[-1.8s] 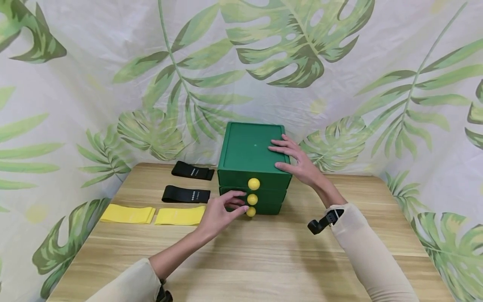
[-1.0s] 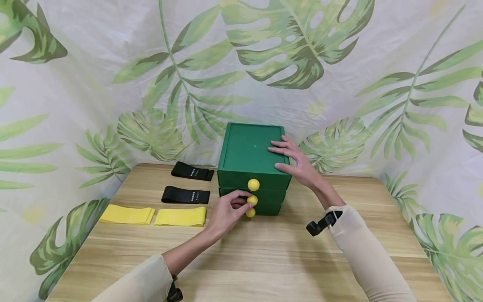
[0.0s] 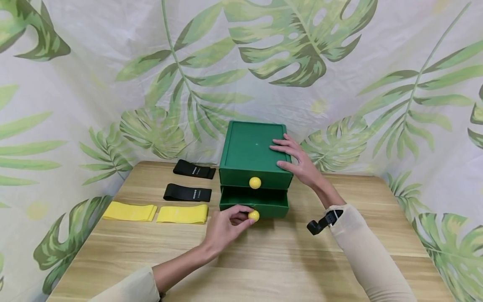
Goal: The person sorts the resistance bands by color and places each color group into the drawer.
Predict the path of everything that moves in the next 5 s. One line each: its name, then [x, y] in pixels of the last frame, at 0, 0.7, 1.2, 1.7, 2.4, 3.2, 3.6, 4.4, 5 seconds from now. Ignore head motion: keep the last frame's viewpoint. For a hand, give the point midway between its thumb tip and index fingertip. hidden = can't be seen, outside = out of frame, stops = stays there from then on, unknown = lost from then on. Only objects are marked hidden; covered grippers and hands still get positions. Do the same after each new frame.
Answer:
green drawer with yellow knob: [254, 207] [254, 216] stops
yellow resistance band: [183, 214] [183, 214] [183, 214] [183, 214] [183, 214] [183, 214] [193, 215] [195, 214] [194, 208]
left hand: [246, 216] [246, 232] [245, 237] [234, 245] [192, 234] [192, 213] [194, 212] [199, 211] [193, 202]

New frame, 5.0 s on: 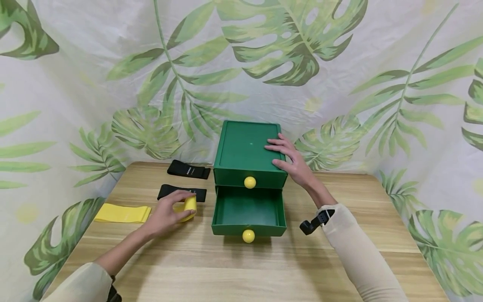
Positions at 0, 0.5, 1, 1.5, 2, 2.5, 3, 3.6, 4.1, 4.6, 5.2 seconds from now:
yellow resistance band: [187, 207] [188, 207] [192, 193] [195, 186] [211, 186] [225, 191] [241, 202] [252, 209] [251, 217] stops
left hand: [187, 203] [185, 194] [180, 181] [184, 172] [201, 172] [219, 178] [237, 194] [250, 206] [248, 208] [237, 205] [204, 196]

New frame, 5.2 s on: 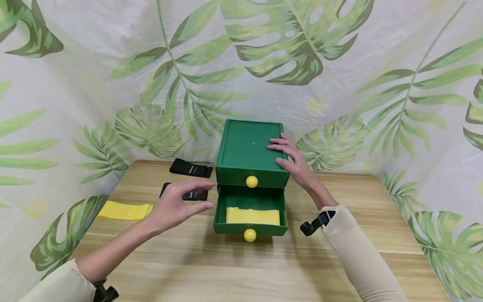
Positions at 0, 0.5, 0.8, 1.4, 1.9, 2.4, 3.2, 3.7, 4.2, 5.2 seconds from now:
yellow resistance band: [125, 211] [125, 211] [125, 211] [125, 211] [125, 211] [137, 214] [139, 214] [141, 207] [140, 207] [151, 202]
left hand: [206, 195] [186, 192] [174, 194] [150, 203] [138, 210] [139, 212] [140, 213] [139, 205] [137, 198] [142, 187]

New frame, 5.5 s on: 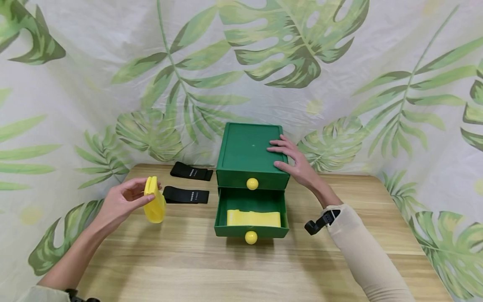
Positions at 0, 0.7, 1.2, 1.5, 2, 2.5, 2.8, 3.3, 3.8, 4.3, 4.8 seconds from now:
yellow resistance band: [154, 200] [170, 199] [182, 195] [192, 193] [209, 191] [223, 193] [231, 198] [250, 206] [255, 209] stops
left hand: [148, 190] [163, 188] [174, 184] [182, 183] [201, 180] [218, 184] [229, 189] [246, 205] [250, 208] [244, 206] [238, 222]

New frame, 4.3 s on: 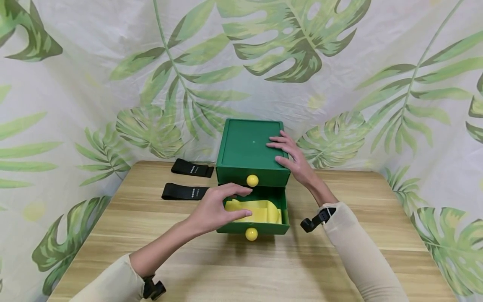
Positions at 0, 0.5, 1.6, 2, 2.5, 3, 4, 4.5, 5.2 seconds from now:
green drawer with yellow knob: [253, 225] [253, 225] [253, 225] [252, 224] [252, 215] [252, 208] [252, 199] [252, 196] [252, 193]
left hand: [243, 203] [237, 219] [242, 238] [244, 235] [244, 225] [243, 216] [243, 205] [243, 199] [240, 200]

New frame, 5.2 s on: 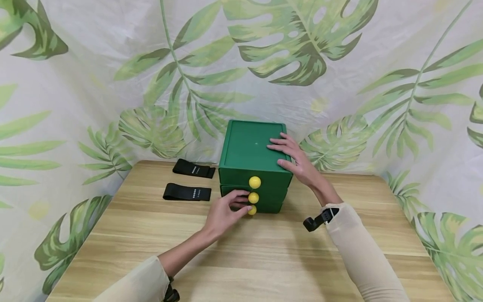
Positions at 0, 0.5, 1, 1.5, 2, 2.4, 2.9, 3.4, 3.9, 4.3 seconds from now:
green drawer with yellow knob: [254, 208] [254, 208] [254, 208] [252, 208] [252, 212] [252, 216] [251, 221] [251, 225] stops
left hand: [242, 201] [238, 212] [244, 210] [244, 211] [244, 217] [243, 224] [242, 235] [243, 245] [242, 246] [232, 238]

